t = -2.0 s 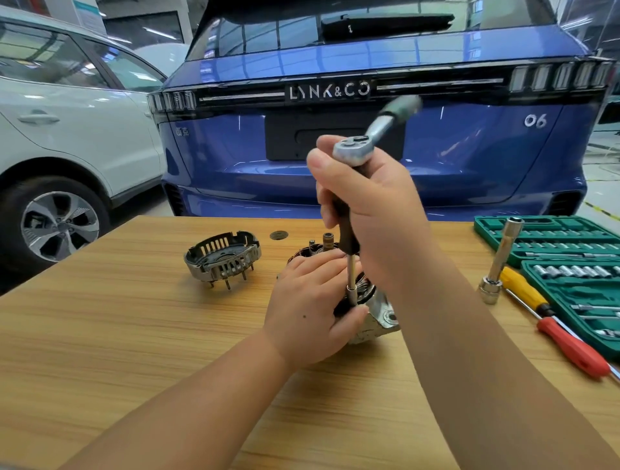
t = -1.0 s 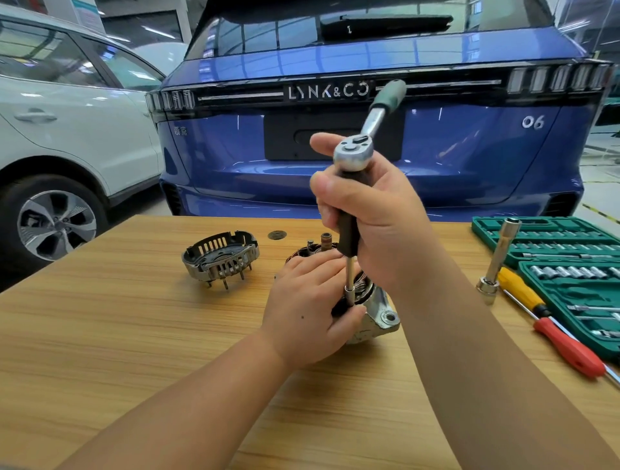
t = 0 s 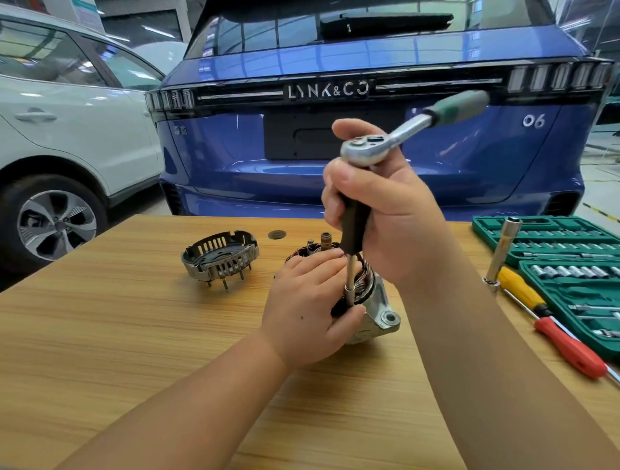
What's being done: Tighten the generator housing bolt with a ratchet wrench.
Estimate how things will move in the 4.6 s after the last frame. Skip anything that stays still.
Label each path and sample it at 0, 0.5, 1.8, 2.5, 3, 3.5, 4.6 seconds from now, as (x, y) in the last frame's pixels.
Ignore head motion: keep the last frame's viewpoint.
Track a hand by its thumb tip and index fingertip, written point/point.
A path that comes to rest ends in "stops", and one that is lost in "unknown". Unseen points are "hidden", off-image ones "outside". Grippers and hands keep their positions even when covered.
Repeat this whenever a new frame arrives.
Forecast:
green-handled ratchet wrench with socket extension: (365, 151) (345, 160) (347, 156) (362, 150) (351, 153) (314, 185) (366, 146)
left hand: (361, 301)/(355, 274) (363, 304)/(363, 268) (360, 301)/(352, 284) (361, 303)/(352, 278) (361, 304)/(352, 282) (355, 302)/(348, 293) (363, 305)/(364, 264)
right hand: (323, 172)/(325, 134) (335, 157)/(314, 131) (312, 181)/(318, 132) (321, 160)/(319, 158) (319, 182)/(329, 139) (334, 198)/(291, 165) (344, 176)/(346, 140)

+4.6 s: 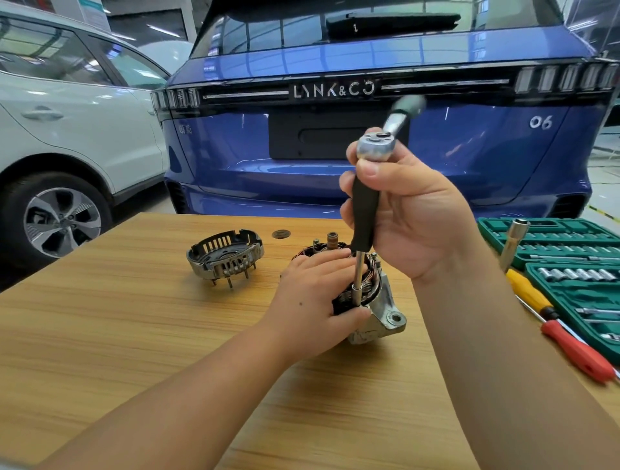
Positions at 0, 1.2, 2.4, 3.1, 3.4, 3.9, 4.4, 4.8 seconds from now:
green-handled ratchet wrench with socket extension: (376, 146) (359, 156) (360, 154) (373, 154) (397, 148) (364, 155) (389, 144) (375, 153)
left hand: (369, 305)/(370, 265) (367, 304)/(362, 279) (369, 304)/(367, 269) (365, 302)/(360, 285) (369, 303)/(369, 265) (365, 305)/(360, 275) (366, 304)/(365, 266) (365, 304)/(365, 268)
right hand: (354, 176)/(355, 141) (338, 177)/(334, 140) (360, 136)/(353, 128) (365, 160)/(347, 125) (358, 143)/(363, 152) (376, 160)/(347, 129) (350, 164)/(359, 130) (374, 148)/(347, 126)

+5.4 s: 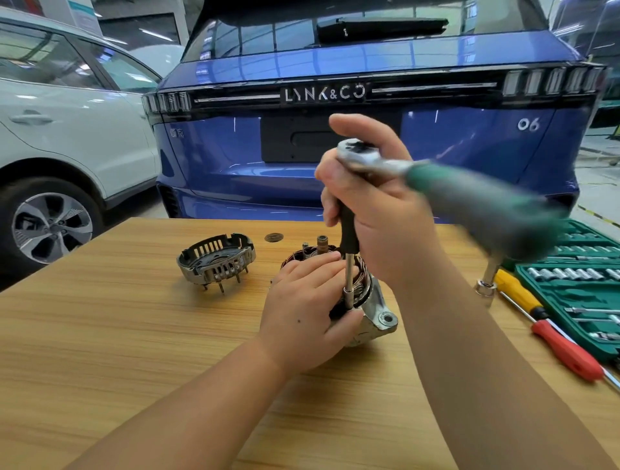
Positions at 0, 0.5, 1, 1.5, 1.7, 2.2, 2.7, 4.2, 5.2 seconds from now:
green-handled ratchet wrench with socket extension: (358, 157) (364, 151) (351, 161) (377, 150) (381, 153) (355, 159) (389, 151) (368, 160) (377, 100)
open generator with silver housing: (340, 298) (340, 298) (340, 298) (341, 298) (340, 298) (340, 298) (340, 297) (339, 297) (325, 297)
left hand: (357, 305)/(354, 276) (360, 304)/(356, 269) (357, 303)/(352, 285) (359, 303)/(357, 267) (357, 304)/(355, 267) (358, 303)/(354, 278) (358, 304)/(356, 266) (358, 306)/(352, 278) (297, 322)/(295, 251)
right hand: (319, 172)/(323, 126) (331, 152)/(333, 147) (321, 175)/(320, 126) (338, 148)/(342, 159) (332, 165)/(329, 133) (373, 156)/(318, 133) (343, 161)/(343, 128) (328, 155)/(336, 139) (319, 94)/(331, 87)

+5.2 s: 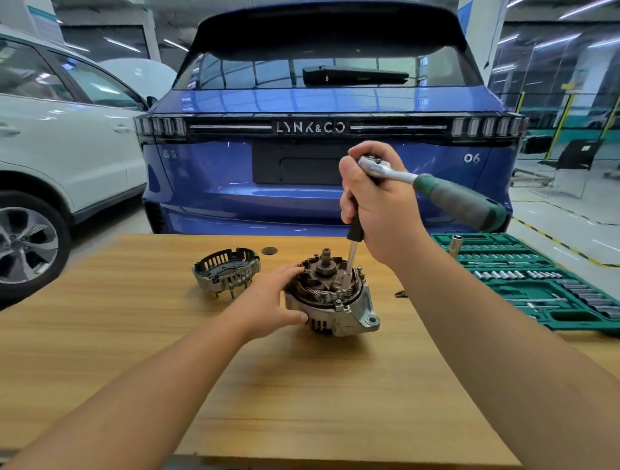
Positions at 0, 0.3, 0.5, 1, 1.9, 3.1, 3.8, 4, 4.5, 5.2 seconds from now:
green-handled ratchet wrench with socket extension: (377, 168) (364, 182) (365, 182) (366, 184) (344, 189) (347, 187) (320, 189) (326, 181) (328, 189) (322, 190)
left hand: (309, 316)/(303, 261) (307, 307)/(297, 257) (315, 312)/(302, 261) (334, 311)/(309, 271) (335, 307)/(314, 275) (336, 306)/(314, 275) (337, 304)/(314, 271) stops
right hand: (342, 162)/(348, 157) (331, 178)/(336, 173) (331, 177)/(337, 172) (337, 176)/(341, 171) (346, 164)/(321, 177) (345, 181)/(335, 181) (292, 184)/(300, 192) (315, 177)/(326, 195) (331, 171)/(330, 170) (301, 180)/(320, 208)

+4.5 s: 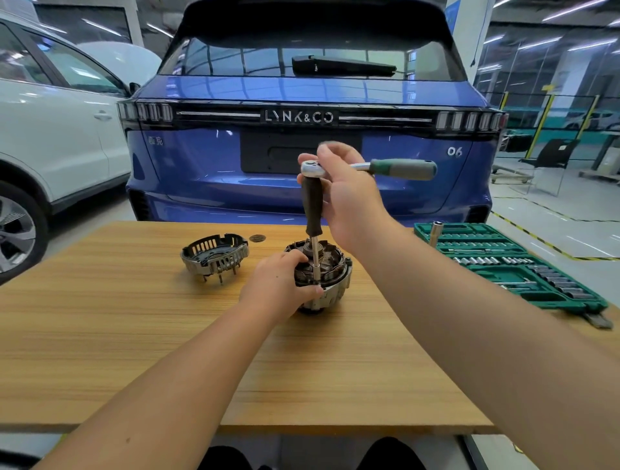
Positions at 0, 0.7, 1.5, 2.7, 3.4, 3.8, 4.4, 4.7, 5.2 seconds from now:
green-handled ratchet wrench with socket extension: (315, 170) (310, 170) (322, 174) (323, 173) (326, 174) (311, 175) (331, 174) (326, 173) (311, 179)
right hand: (319, 152)/(317, 151) (290, 160)/(307, 188) (328, 152)/(326, 158) (303, 165)/(298, 170) (310, 160)/(298, 164) (281, 172)/(293, 172) (320, 162)/(312, 165) (328, 155)/(318, 146) (286, 173)/(276, 155)

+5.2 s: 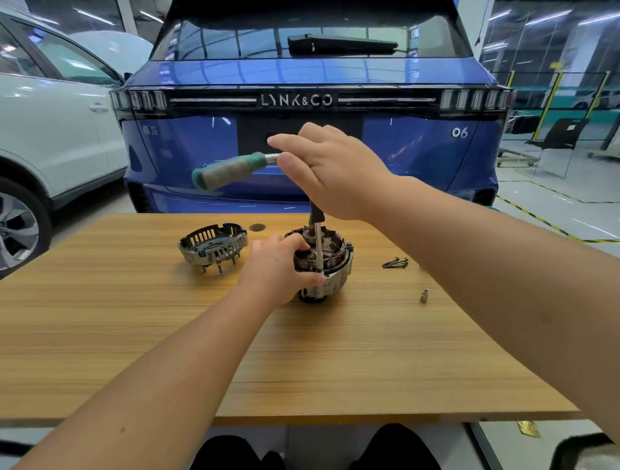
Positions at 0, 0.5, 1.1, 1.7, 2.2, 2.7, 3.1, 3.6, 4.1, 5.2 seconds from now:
green-handled ratchet wrench with socket extension: (308, 160) (323, 154) (325, 156) (309, 156) (334, 154) (324, 157) (307, 159) (338, 156) (343, 162) (336, 153)
right hand: (280, 153)/(271, 135) (308, 145)/(305, 159) (314, 137)/(301, 131) (285, 144)/(290, 147) (320, 149)/(312, 154) (324, 137)/(309, 140) (286, 166)/(296, 147) (323, 150)/(319, 159) (331, 137)/(316, 132) (336, 139)/(324, 147)

